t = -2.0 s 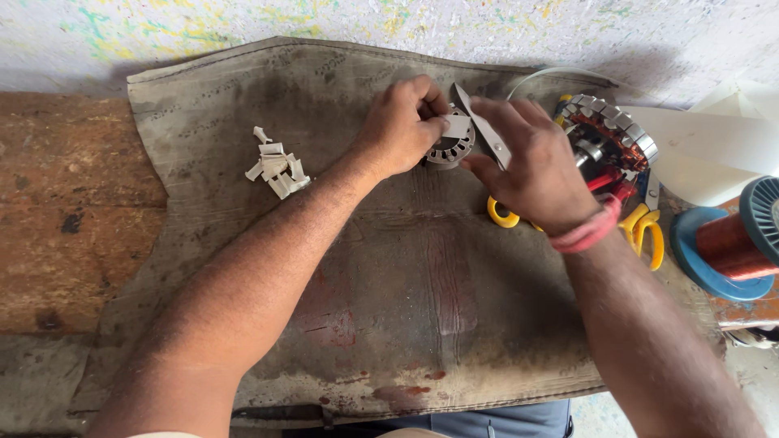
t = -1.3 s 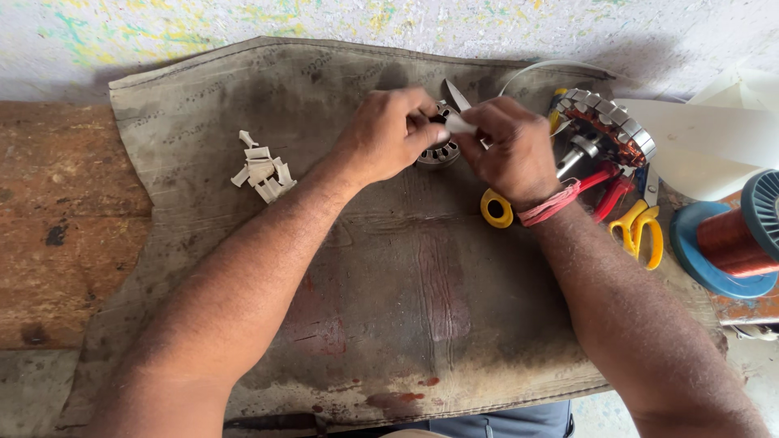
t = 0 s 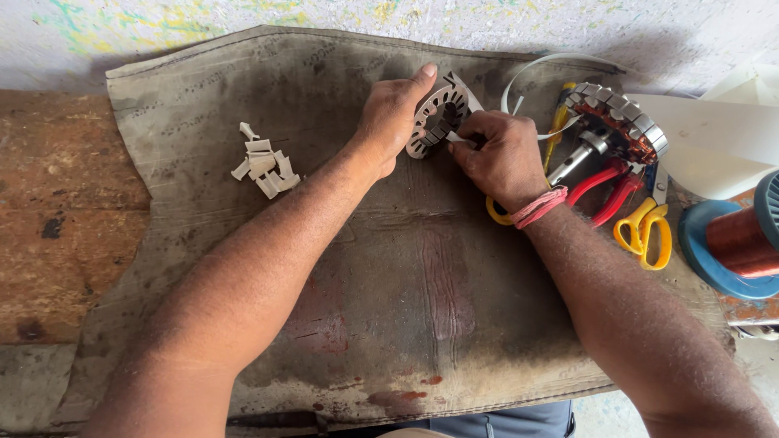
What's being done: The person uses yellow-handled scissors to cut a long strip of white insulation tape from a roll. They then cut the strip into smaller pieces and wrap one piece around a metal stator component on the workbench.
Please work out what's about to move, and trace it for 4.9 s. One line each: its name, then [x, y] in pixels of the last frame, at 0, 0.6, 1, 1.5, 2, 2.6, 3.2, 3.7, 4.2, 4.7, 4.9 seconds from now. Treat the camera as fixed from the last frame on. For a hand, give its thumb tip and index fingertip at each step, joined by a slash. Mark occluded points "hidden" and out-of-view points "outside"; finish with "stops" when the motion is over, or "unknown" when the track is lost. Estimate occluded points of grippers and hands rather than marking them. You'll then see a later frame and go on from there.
left hand: [431, 68]/[438, 103] [448, 78]/[439, 122] [452, 79]/[443, 120] [451, 80]/[440, 124] [453, 86]/[435, 125] [452, 85]/[439, 130] [455, 84]/[448, 126] [454, 83]/[454, 121] [457, 87]/[441, 122] [458, 88]/[451, 96] [457, 88]/[451, 102]
right hand: [455, 145]/[465, 136] [452, 153]/[461, 135] [450, 153]/[458, 133] [446, 152]/[461, 141] [458, 163]/[481, 149] [460, 160]/[474, 156] [456, 154]/[471, 151] [453, 149]/[463, 146] [464, 151]/[473, 147] stops

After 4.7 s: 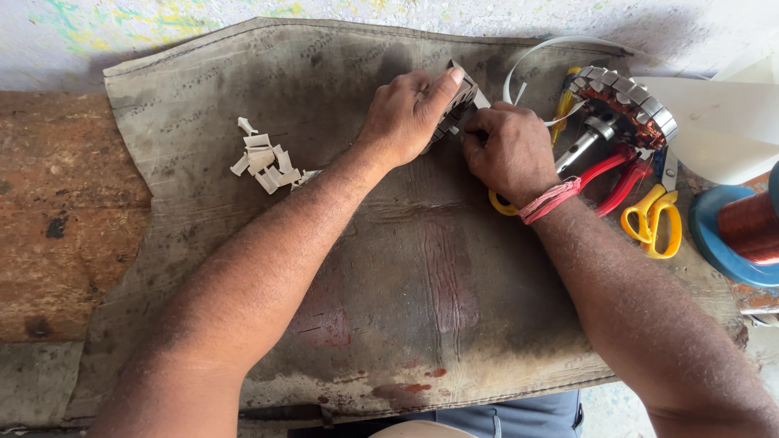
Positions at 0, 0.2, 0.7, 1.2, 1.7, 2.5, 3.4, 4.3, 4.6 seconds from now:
small slotted metal stator ring: [447, 108] [447, 109] [448, 109] [449, 108] [457, 106] [449, 116] [445, 117] [360, 118] [360, 118]
small white insulation piece: [454, 130] [454, 131] [455, 131] [458, 133] [456, 135] [477, 125] [451, 129] [467, 124] [463, 110]
left hand: [456, 76]/[449, 85] [455, 76]/[449, 91] [454, 75]/[448, 103] [454, 72]/[451, 109] [457, 72]/[448, 100] [457, 92]/[459, 52] [446, 134]/[457, 62] [432, 111]/[434, 71] [457, 117]/[465, 103]
right hand: [470, 138]/[471, 132] [468, 138]/[470, 133] [464, 139]/[467, 133] [467, 142]/[466, 132] [463, 140]/[468, 133] [489, 135]/[502, 134] [481, 121]/[480, 107] [482, 123]/[489, 114] [484, 135]/[492, 126]

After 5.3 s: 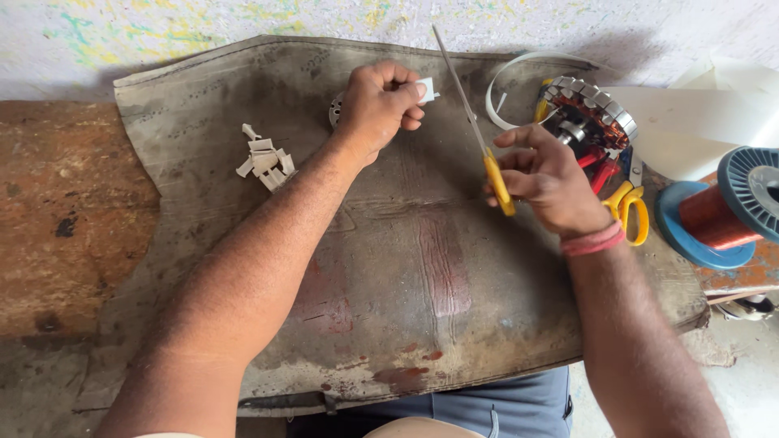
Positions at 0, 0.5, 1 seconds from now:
large yellow-handled scissors: [476, 129] [451, 150] [444, 151]
small white insulation piece: [421, 90] [393, 66] [396, 68]
left hand: [419, 86]/[419, 86] [391, 57]/[393, 65] [395, 58]/[399, 65]
right hand: [494, 178]/[496, 141] [485, 207]/[456, 163] [464, 217]/[449, 168]

